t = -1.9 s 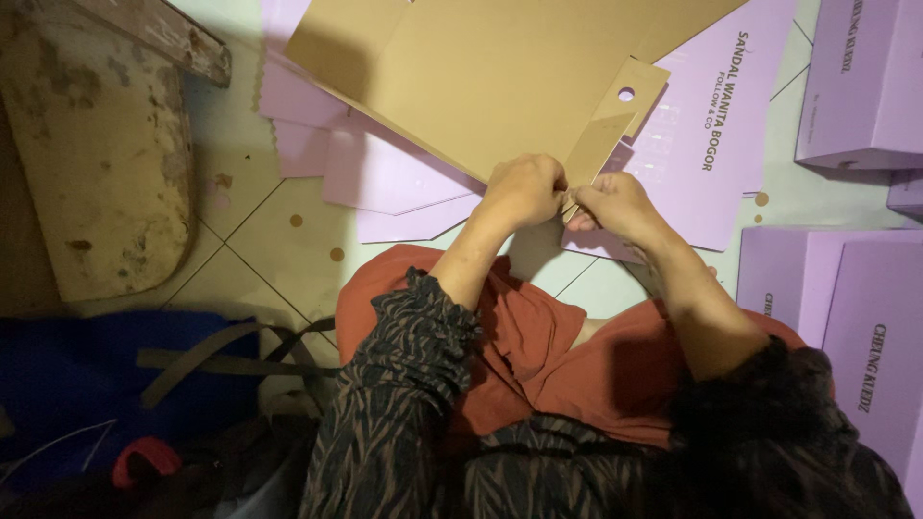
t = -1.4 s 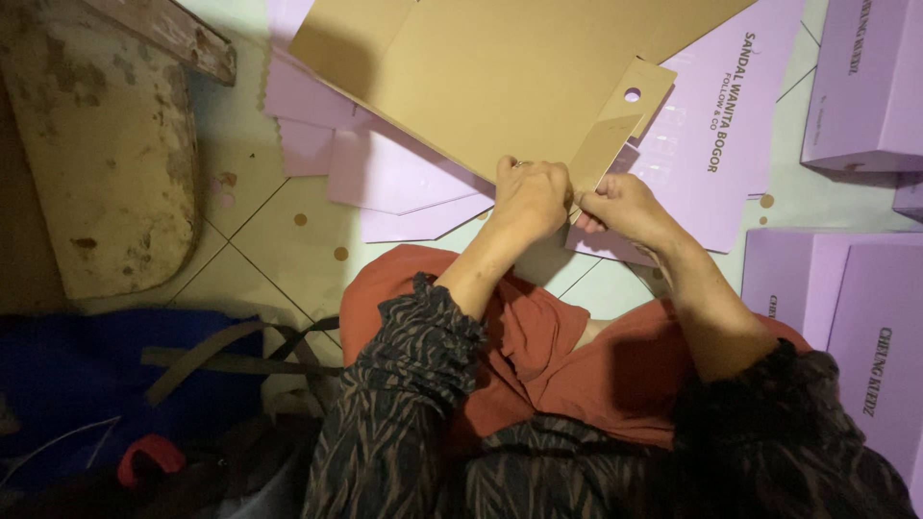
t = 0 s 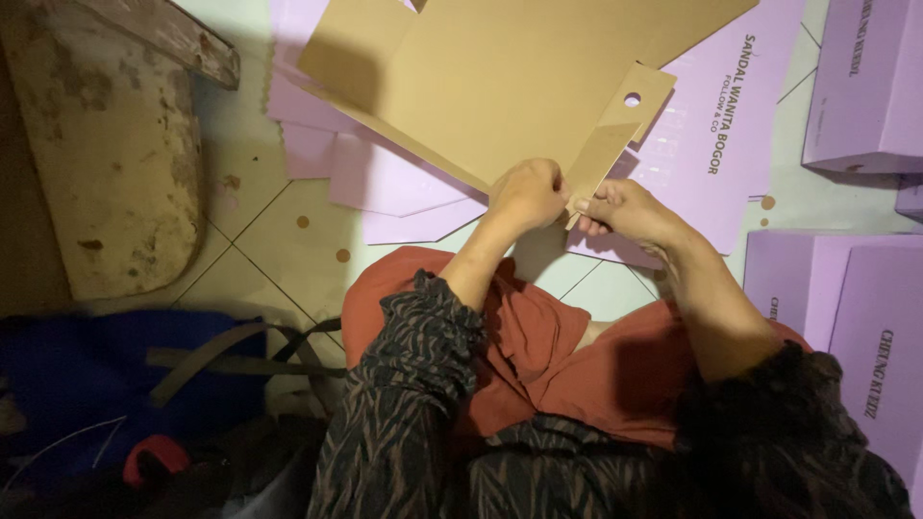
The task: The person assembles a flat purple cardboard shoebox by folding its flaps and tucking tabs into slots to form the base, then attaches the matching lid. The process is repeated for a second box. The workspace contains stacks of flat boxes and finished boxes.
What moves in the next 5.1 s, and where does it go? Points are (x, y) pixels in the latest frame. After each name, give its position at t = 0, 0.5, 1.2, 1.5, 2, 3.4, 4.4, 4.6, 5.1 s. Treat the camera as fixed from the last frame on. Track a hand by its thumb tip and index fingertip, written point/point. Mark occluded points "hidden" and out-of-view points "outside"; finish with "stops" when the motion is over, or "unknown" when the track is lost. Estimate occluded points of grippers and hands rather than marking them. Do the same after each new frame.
purple cardboard shoebox with brown interior: (512, 84) (509, 83) (509, 71) (504, 90) (517, 111) (509, 107) (492, 113) (492, 111) (477, 119)
left hand: (559, 196)/(554, 192) (564, 194)/(558, 198) (571, 187)/(569, 183) (603, 194)/(576, 146) (585, 234)/(590, 214) (612, 161)/(587, 140) (569, 165)/(567, 176) (567, 162)/(567, 171) (572, 157)/(574, 165)
right hand: (581, 204)/(577, 214) (581, 205)/(578, 213) (578, 202)/(575, 211) (583, 236)/(572, 228) (630, 138)/(635, 127) (593, 187)/(594, 135) (589, 183)/(585, 185) stops

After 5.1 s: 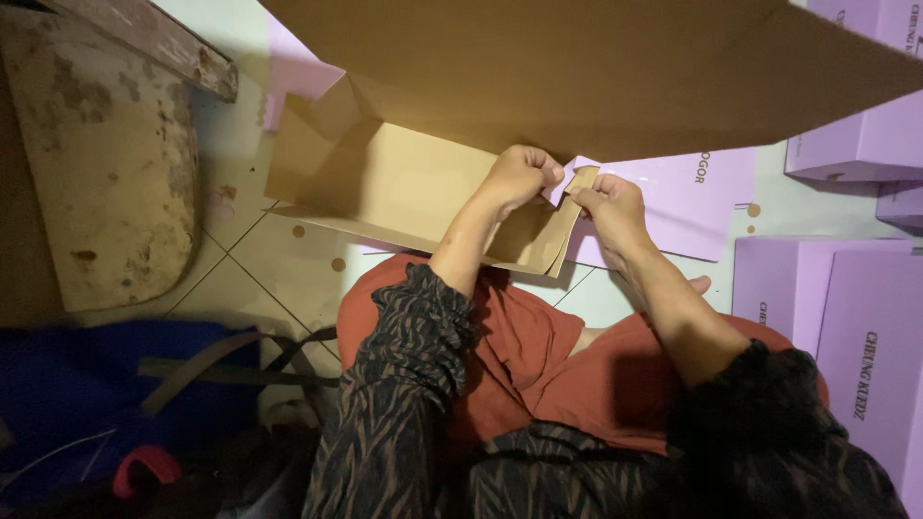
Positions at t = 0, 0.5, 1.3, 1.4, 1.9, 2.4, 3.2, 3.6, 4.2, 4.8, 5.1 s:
purple cardboard shoebox with brown interior: (469, 133) (464, 137) (464, 137) (464, 136) (463, 135) (466, 138) (467, 140) (468, 136) (532, 119) (630, 103) (657, 96)
left hand: (561, 169)/(563, 177) (561, 175)/(558, 183) (567, 168)/(566, 174) (566, 169)/(567, 171) (564, 173)/(567, 170) (566, 174)/(563, 177) (573, 185)/(563, 187) (572, 193)/(562, 190) (506, 250)/(533, 164) (514, 151)/(512, 142) (527, 132)/(520, 98)
right hand: (574, 191)/(573, 191) (578, 192)/(575, 189) (576, 187)/(574, 186) (573, 187)/(572, 190) (575, 171)/(576, 197) (578, 178)/(568, 186) (579, 178)/(576, 190) (572, 167)/(575, 191) (657, 137)/(666, 125) (576, 171)/(592, 108) (573, 190)/(617, 133)

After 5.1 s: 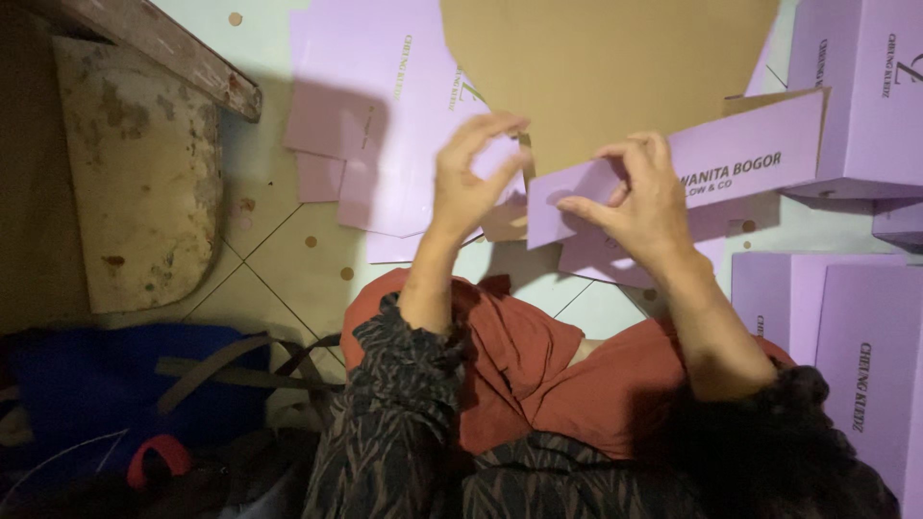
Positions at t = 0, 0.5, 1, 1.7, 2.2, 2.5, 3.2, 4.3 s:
purple cardboard shoebox with brown interior: (642, 123) (642, 119) (608, 111) (591, 95) (598, 80) (596, 77) (596, 110) (541, 115)
left hand: (522, 154)/(516, 123) (416, 150)/(430, 98) (543, 171)/(521, 117) (545, 160)/(515, 130) (529, 141)/(515, 126) (529, 140)/(518, 124) (524, 163)/(509, 157) (500, 216)/(512, 203)
right hand: (566, 207)/(606, 155) (759, 140)/(757, 137) (720, 135)/(676, 139) (633, 201)/(683, 179) (709, 122)/(732, 136) (728, 123)/(745, 133) (672, 178)/(692, 154) (577, 210)/(569, 200)

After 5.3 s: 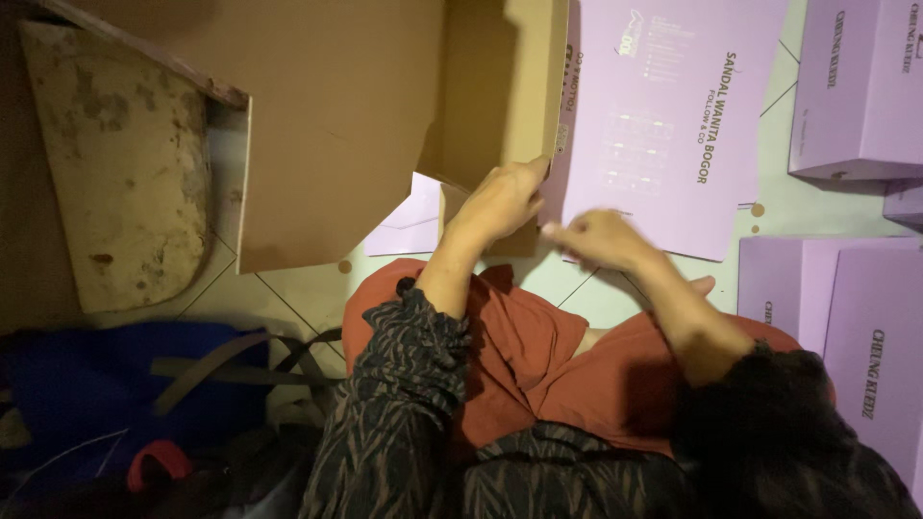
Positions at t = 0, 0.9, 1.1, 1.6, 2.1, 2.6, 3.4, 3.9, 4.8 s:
purple cardboard shoebox with brown interior: (461, 108) (434, 116) (439, 115) (445, 123) (446, 126) (454, 128) (469, 124) (475, 121) (476, 120)
left hand: (539, 194)/(545, 169) (564, 166)/(558, 155) (544, 166)/(556, 159) (563, 194)/(588, 182) (588, 179)/(580, 183) (594, 170)/(585, 175) (591, 168)/(589, 170) (583, 160)/(585, 160) (579, 173)/(594, 161)
right hand: (550, 231)/(571, 253) (565, 219)/(559, 224) (583, 209)/(572, 213) (599, 185)/(585, 191) (570, 197)/(580, 178) (579, 199)/(594, 190) (587, 186)/(599, 181) (597, 192)/(600, 189) (600, 193)/(600, 187)

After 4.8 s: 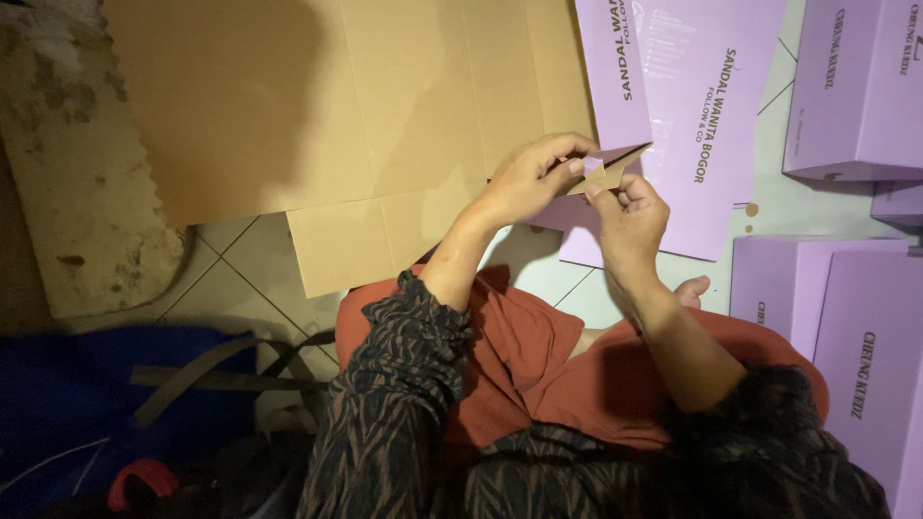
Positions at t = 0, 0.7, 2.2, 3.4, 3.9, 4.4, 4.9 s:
purple cardboard shoebox with brown interior: (469, 112) (469, 112) (471, 110) (482, 110) (483, 104) (521, 85) (563, 73)
left hand: (576, 168)/(591, 155) (580, 167)/(593, 155) (576, 165)/(593, 160) (591, 184)/(591, 184) (600, 174)/(599, 172) (592, 177)/(597, 170) (579, 180)/(585, 168)
right hand: (596, 188)/(596, 182) (598, 179)/(595, 183) (594, 183)/(594, 194) (610, 192)/(611, 187) (612, 188)/(613, 181) (606, 183)/(618, 172) (597, 189)/(601, 179)

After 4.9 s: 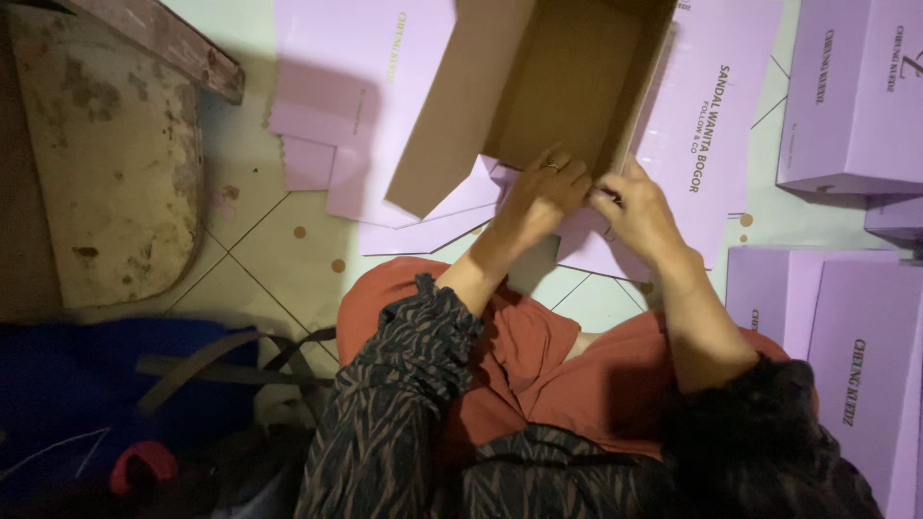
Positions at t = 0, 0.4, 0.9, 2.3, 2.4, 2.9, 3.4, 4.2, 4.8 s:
purple cardboard shoebox with brown interior: (562, 87) (595, 77) (610, 100) (647, 149) (647, 153) (660, 154) (661, 156) (663, 156) (668, 162)
left hand: (576, 189)/(582, 177) (526, 143)/(515, 124) (524, 135)/(518, 115) (530, 201)/(522, 207) (534, 200)/(528, 205) (533, 196)/(532, 208) (542, 199)/(538, 206) (540, 199)/(537, 206) (548, 193)/(546, 210)
right hand: (595, 198)/(598, 189) (635, 168)/(640, 168) (627, 214)/(609, 198) (552, 183)/(552, 187) (551, 187)/(550, 192) (556, 190)/(556, 196) (560, 189)/(554, 192) (558, 186)/(555, 195) (568, 187)/(566, 193)

